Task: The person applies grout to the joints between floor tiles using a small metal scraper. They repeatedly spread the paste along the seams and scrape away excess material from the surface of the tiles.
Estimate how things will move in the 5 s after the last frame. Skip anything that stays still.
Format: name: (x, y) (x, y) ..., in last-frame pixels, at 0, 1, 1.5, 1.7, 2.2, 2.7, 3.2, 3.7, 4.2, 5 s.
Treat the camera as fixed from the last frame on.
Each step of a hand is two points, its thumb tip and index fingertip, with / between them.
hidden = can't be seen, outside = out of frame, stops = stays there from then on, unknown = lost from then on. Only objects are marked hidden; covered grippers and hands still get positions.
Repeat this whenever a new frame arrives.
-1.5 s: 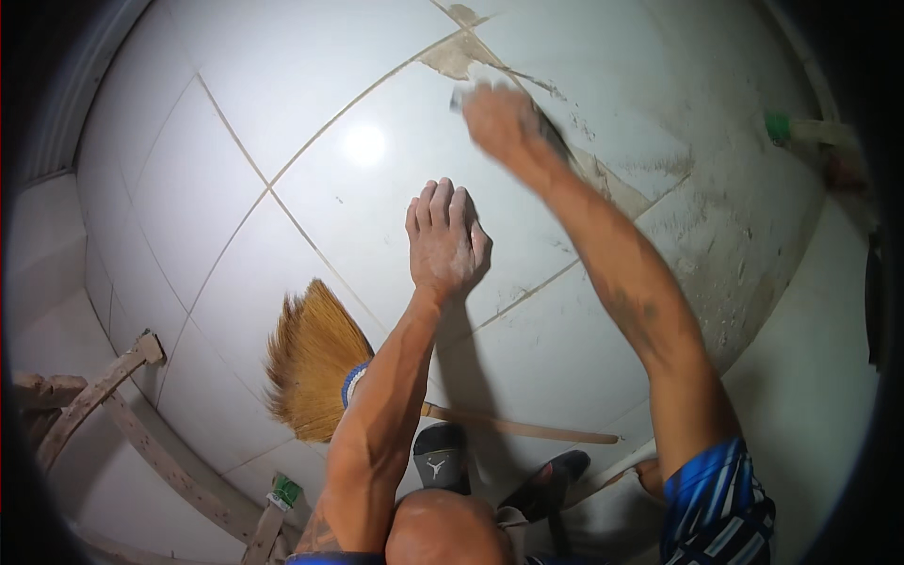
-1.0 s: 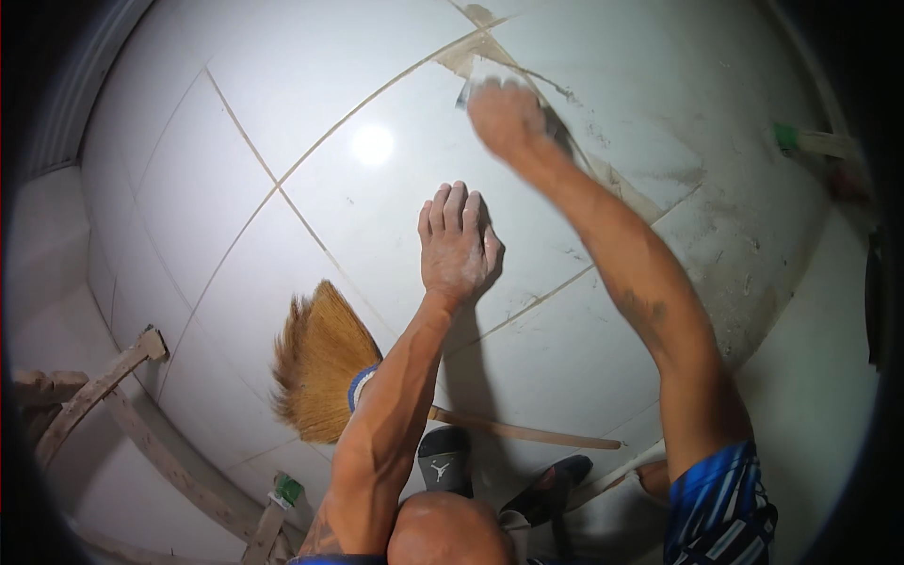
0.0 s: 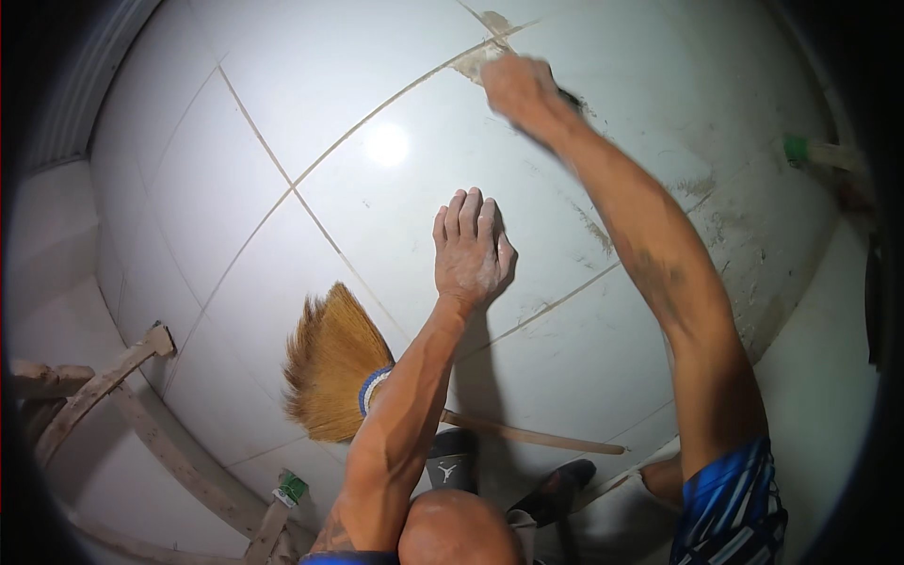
small metal scraper: (514, 76) (517, 40) (495, 78) (491, 61) (508, 59) (497, 78) (491, 116) (498, 56) (472, 108) (502, 51)
right hand: (500, 80)/(502, 83) (509, 56)/(507, 61) (488, 78)/(487, 77) (477, 74)/(475, 72) (491, 63)/(489, 66) (491, 91)/(488, 91) (487, 115)/(488, 111) (488, 78)/(490, 77) (473, 105)/(473, 102) (500, 61)/(501, 62)

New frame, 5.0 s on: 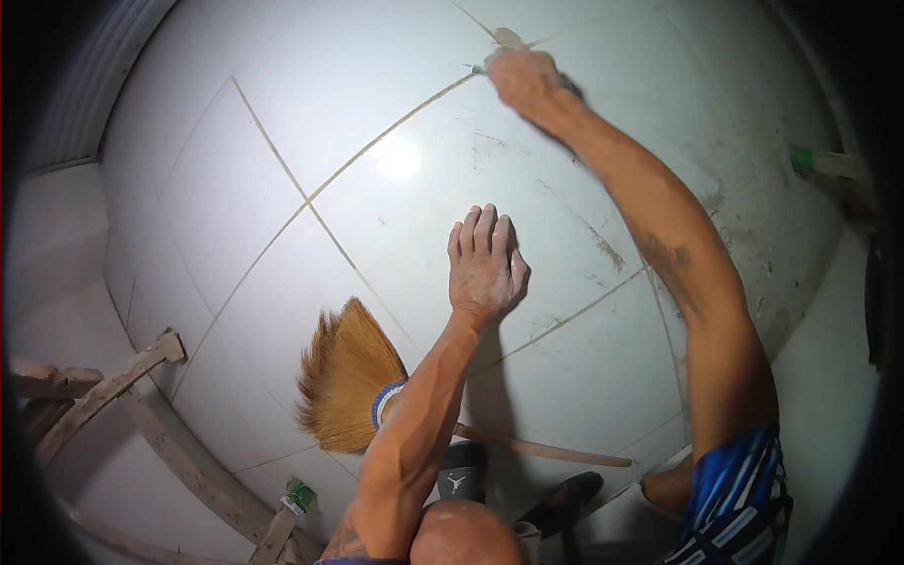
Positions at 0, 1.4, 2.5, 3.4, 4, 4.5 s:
small metal scraper: (503, 68) (577, 51) (578, 65) (539, 60) (551, 52) (545, 47)
right hand: (501, 78)/(502, 79) (548, 35)/(556, 34) (538, 43)/(549, 40) (518, 42)/(524, 42) (522, 29)/(529, 33) (516, 32)/(533, 35)

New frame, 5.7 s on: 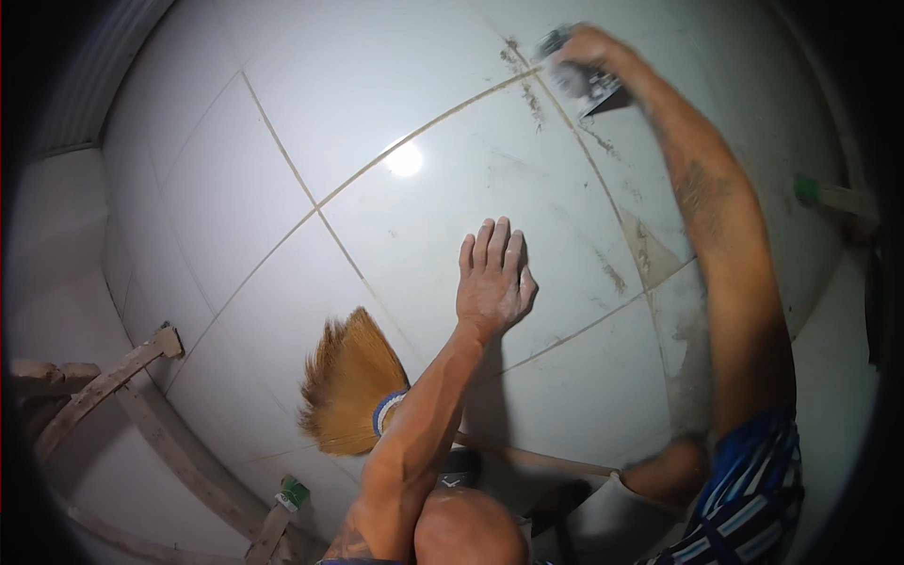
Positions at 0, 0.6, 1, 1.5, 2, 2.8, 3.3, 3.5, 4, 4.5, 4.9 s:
small metal scraper: (579, 75) (567, 75) (562, 85) (558, 82) (557, 78) (565, 64) (592, 168) (624, 206) (644, 279) (665, 227) (677, 234)
right hand: (537, 51)/(549, 50) (543, 57)/(559, 55) (541, 59)/(551, 53) (571, 87)/(570, 74) (581, 87)/(557, 70) (573, 64)/(556, 48) (612, 169)/(596, 156) (640, 208)/(628, 196) (649, 280)/(648, 268) (658, 224)/(676, 211) (653, 224)/(669, 215)

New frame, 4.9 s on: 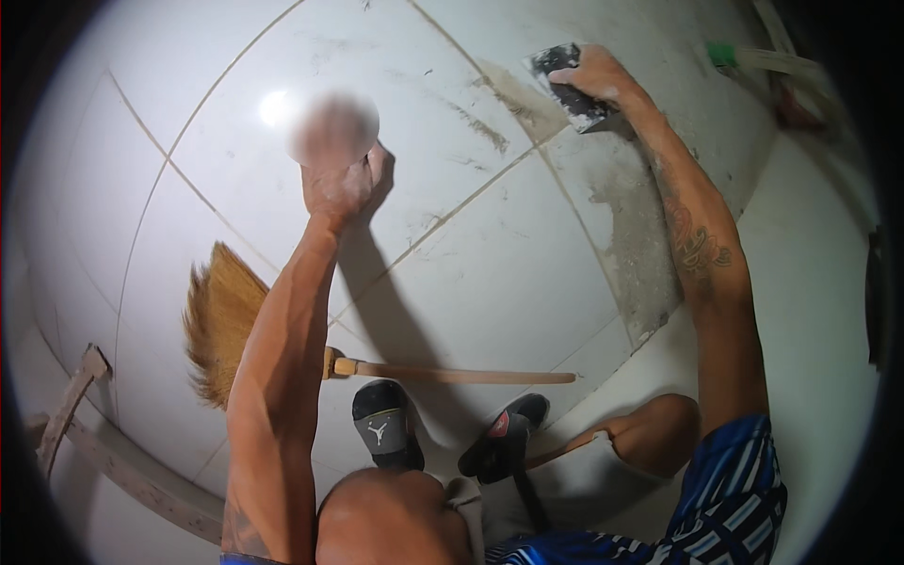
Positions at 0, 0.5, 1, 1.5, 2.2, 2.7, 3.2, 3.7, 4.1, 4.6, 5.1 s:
small metal scraper: (573, 89) (560, 84) (518, 80) (534, 77) (536, 77) (510, 79) (577, 101) (530, 164) (565, 149) (587, 107) (561, 91)
right hand: (539, 81)/(561, 73) (535, 69)/(557, 75) (500, 66)/(528, 62) (510, 56)/(541, 55) (509, 61)/(533, 63) (499, 59)/(530, 58) (557, 98)/(567, 101) (535, 170)/(537, 152) (547, 150)/(553, 143) (579, 105)/(571, 95) (572, 83)/(567, 84)

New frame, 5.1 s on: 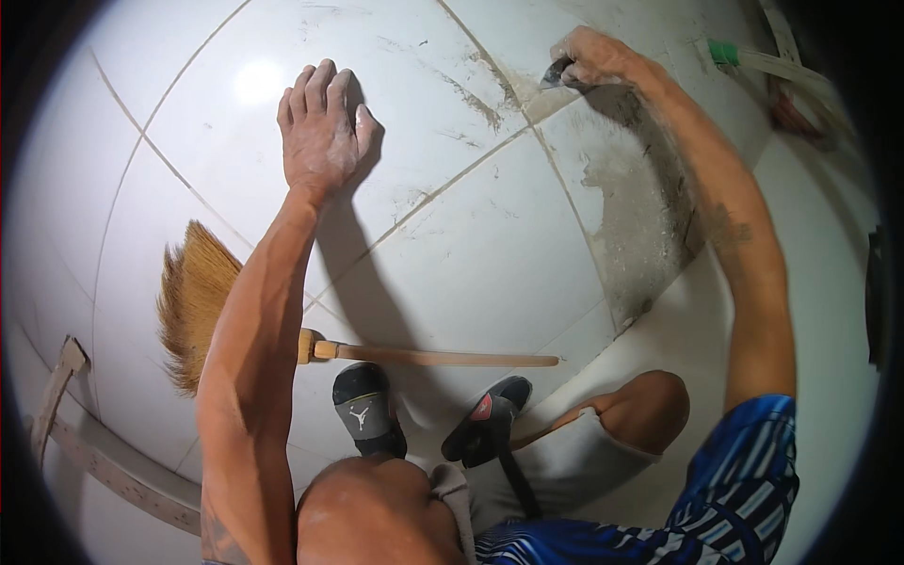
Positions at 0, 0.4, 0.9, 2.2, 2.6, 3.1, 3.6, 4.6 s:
small metal scraper: (558, 71) (549, 55) (561, 81) (543, 44) (531, 65) (537, 60) (540, 100) (547, 65)
right hand: (571, 64)/(565, 64) (565, 71)/(561, 69) (576, 73)/(570, 73) (552, 58)/(558, 59) (545, 64)/(541, 63) (549, 62)/(552, 58) (541, 83)/(547, 83) (556, 86)/(551, 86)

